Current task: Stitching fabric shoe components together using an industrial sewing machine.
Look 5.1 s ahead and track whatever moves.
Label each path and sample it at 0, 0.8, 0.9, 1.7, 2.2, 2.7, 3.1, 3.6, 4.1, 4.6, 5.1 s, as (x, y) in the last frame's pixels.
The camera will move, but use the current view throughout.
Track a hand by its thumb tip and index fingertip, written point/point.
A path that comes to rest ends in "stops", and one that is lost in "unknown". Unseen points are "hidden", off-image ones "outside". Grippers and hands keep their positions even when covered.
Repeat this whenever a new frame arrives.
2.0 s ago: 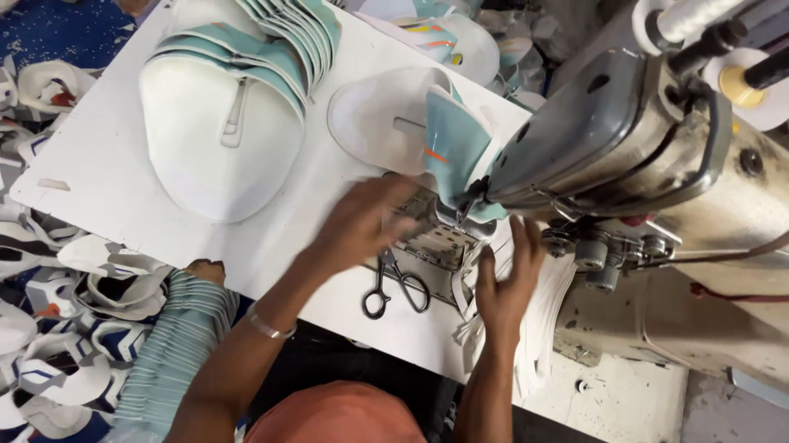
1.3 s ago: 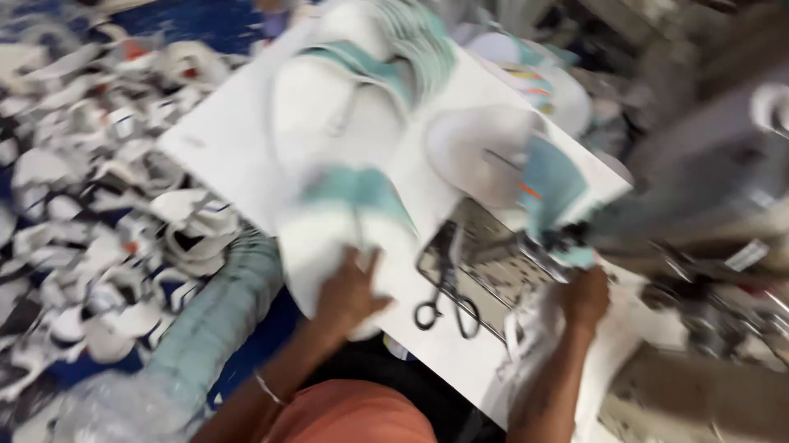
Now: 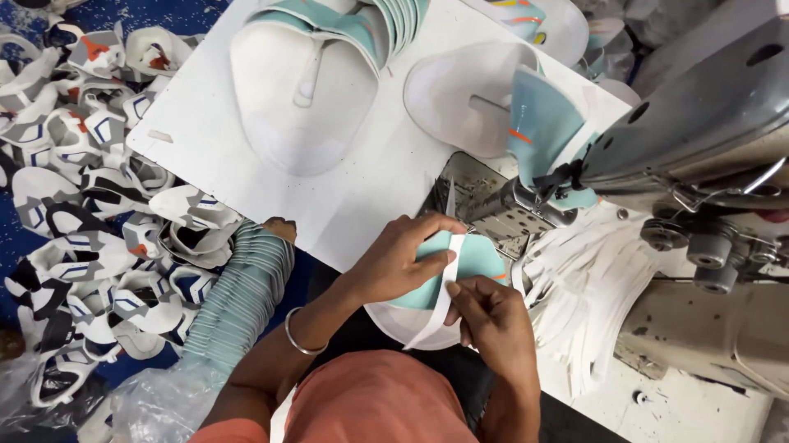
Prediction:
teal and white shoe upper: (545, 126) (545, 126) (545, 126) (545, 126) (545, 126) (545, 126) (545, 126) (545, 126) (545, 126) (545, 126) (579, 102)
teal and white shoe upper: (438, 283) (464, 301) (465, 301) (494, 249) (497, 248) (495, 252) (495, 241) (507, 232) (509, 229) (510, 235) (565, 229)
white fabric strip: (444, 295) (456, 310) (457, 310) (490, 252) (491, 250) (493, 248) (507, 232) (531, 234) (523, 248) (518, 249) (582, 199)
left hand: (450, 254)/(460, 229) (474, 270)/(473, 251) (474, 268)/(473, 249) (515, 196)/(513, 185) (513, 192)/(514, 181) (517, 196)/(511, 174) (463, 242)/(509, 209) (522, 219)/(531, 207) (517, 238)/(525, 216) (512, 236)/(529, 216) (564, 97)/(618, 42)
right hand: (458, 286)/(451, 299) (485, 272)/(487, 273) (485, 270)/(487, 274) (527, 197)/(554, 213) (528, 194)/(558, 206) (542, 202)/(569, 205) (539, 228)/(564, 204) (528, 271)/(553, 201) (527, 255)/(555, 190) (575, 319)/(609, 240) (592, 378)/(604, 352)

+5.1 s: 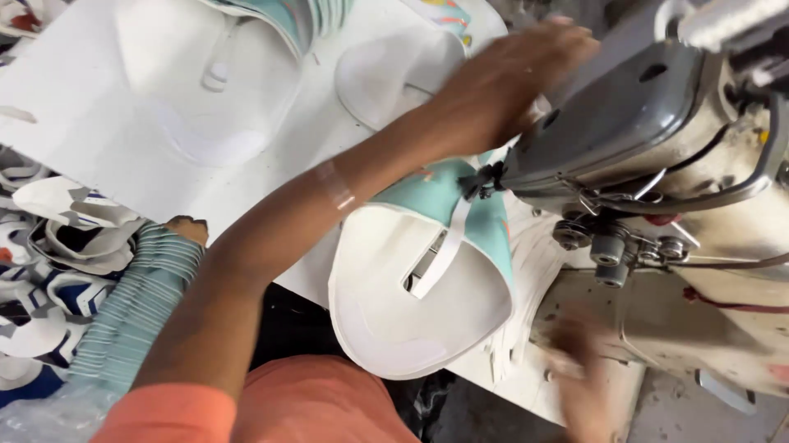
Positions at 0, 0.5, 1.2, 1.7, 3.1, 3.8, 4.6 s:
black scissors: (411, 171) (411, 171) (428, 306) (408, 240) (382, 230) stops
teal and white shoe upper: (530, 113) (381, 138) (410, 134) (506, 42) hidden hidden hidden
teal and white shoe upper: (432, 252) (432, 252) (432, 252) (432, 252) (508, 147) (494, 125) (483, 124)
white fabric strip: (446, 249) (446, 249) (446, 249) (446, 249) hidden (510, 151) (507, 143)
left hand: (516, 106)/(566, 59) (392, 150)/(378, 136) (396, 169)/(380, 175) (435, 106)/(431, 93) (479, 211)/(491, 180) (475, 204)/(483, 172) (273, 188)/(251, 118)
right hand: (527, 369)/(538, 345) (520, 304)/(523, 310) (443, 350)/(414, 301) (391, 271)/(408, 242) (507, 237)/(523, 212) (507, 230)/(509, 193) (518, 201)/(528, 202)

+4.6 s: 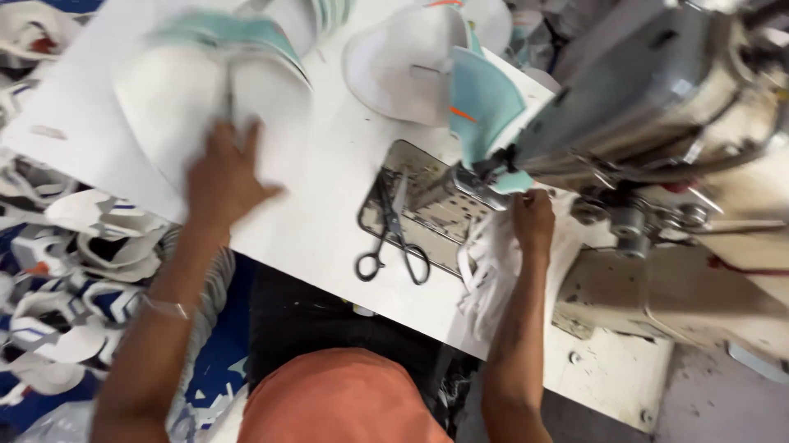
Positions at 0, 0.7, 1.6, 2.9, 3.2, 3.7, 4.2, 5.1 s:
teal and white shoe upper: (216, 105) (293, 245) (425, 309) (422, 321) (423, 319) (451, 279) (460, 253) (463, 258)
white fabric strip: hidden hidden (414, 309) (411, 321) (413, 317) (444, 263) (450, 243) (493, 210)
left hand: (285, 196)/(261, 129) (276, 203)/(264, 183) (424, 284)/(420, 258) (425, 289)/(424, 268) (427, 282)/(425, 262) (458, 230)/(462, 218) (466, 197)/(464, 182) (483, 229)/(487, 219)
right hand: (523, 197)/(533, 198) (545, 214)/(549, 219) (453, 304)/(463, 284) (435, 291)/(438, 298) (436, 287)/(437, 294) (468, 228)/(491, 228) (478, 201)/(502, 203) (493, 284)/(505, 216)

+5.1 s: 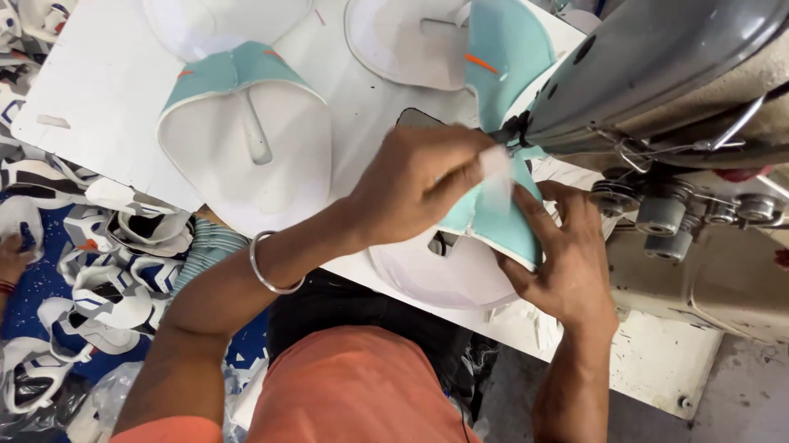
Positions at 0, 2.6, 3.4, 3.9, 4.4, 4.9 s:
black scissors: (380, 193) (380, 193) (380, 193) (407, 288) (452, 261) (396, 225)
teal and white shoe upper: (508, 59) (508, 59) (413, 92) (401, 65) (426, 84) outside
teal and white shoe upper: (466, 234) (472, 234) (532, 223) (532, 223) (532, 223) (527, 212)
white fabric strip: (533, 92) hidden (396, 115) (391, 120) (384, 115) hidden
white fabric strip: (496, 178) (470, 213) (555, 184) stops
left hand: (484, 202)/(489, 189) (427, 243)/(470, 213) (399, 130)/(396, 123) (398, 131)/(391, 130) (413, 118)/(404, 111) (490, 159)/(489, 101)
right hand: (502, 263)/(516, 183) outside (422, 283)/(438, 261) (415, 326)/(411, 286) (442, 289)/(434, 238) (493, 286)/(512, 272)

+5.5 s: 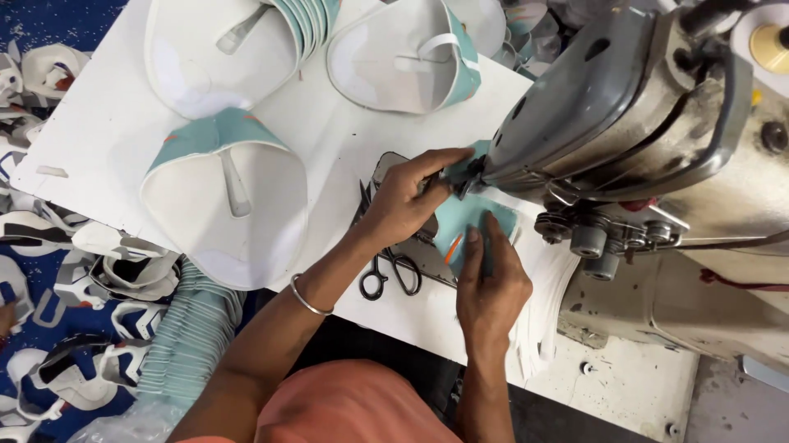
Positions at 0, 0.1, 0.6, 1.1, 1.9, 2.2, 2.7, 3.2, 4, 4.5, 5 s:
teal and white shoe upper: (475, 228) (473, 225) (461, 146) (464, 129) stops
teal and white shoe upper: (226, 194) (226, 194) (226, 194) (226, 194) (301, 233) (313, 285) (370, 323) (380, 338) (397, 339) (398, 335) (398, 329)
white fabric strip: (508, 201) (510, 206) hidden hidden hidden hidden hidden (492, 143) stops
white fabric strip: hidden hidden hidden hidden hidden (550, 198) (417, 379) (396, 341) (399, 349) (400, 335) (400, 330)
left hand: (446, 188)/(469, 152) (450, 182)/(470, 158) (462, 217)/(461, 188) (462, 214)/(465, 168) (291, 192)/(255, 158) (288, 230)/(275, 218) (375, 287)/(390, 276) (397, 312)/(399, 267) (406, 310)/(407, 289) (409, 297)/(408, 286) (408, 294)/(408, 269)
right hand: (477, 232)/(492, 216) (475, 234)/(489, 216) (490, 237)/(488, 202) (483, 239)/(500, 195) (527, 199)/(537, 200) (540, 207)/(536, 212) (429, 365)/(429, 363) (435, 311)/(449, 299) (421, 309)/(426, 310) (423, 299)/(425, 307) (422, 292)/(425, 300)

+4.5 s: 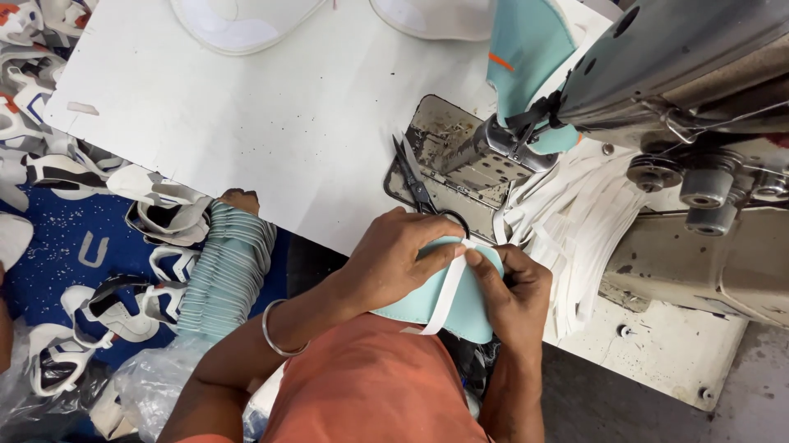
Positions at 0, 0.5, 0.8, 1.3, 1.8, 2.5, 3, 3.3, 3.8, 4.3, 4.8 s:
teal and white shoe upper: (446, 293) (443, 284) (460, 261) (491, 171) (479, 189) (509, 217) (525, 166) (518, 176) (511, 205) (501, 200) (461, 224)
white fabric strip: (446, 293) (448, 289) (452, 281) (476, 232) (479, 211) (572, 150) (492, 247) (502, 234) (512, 229) (512, 225) (518, 206)
left hand: (460, 252)/(459, 240) (458, 249)/(457, 222) (464, 232)/(465, 221) (502, 149)/(500, 132) (501, 147)/(494, 125) (548, 144)/(517, 151) (501, 223)/(518, 200) (507, 205)/(520, 187) (512, 206)/(522, 191) (508, 203)/(518, 187) (549, 73)/(582, 1)
right hand: (472, 255)/(473, 264) (470, 247)/(472, 256) (482, 230)/(483, 238) (517, 151)/(545, 151) (524, 154)/(573, 138) (520, 241)/(546, 177) (522, 228)/(547, 155) (528, 220)/(547, 145) (680, 325)/(711, 281) unknown

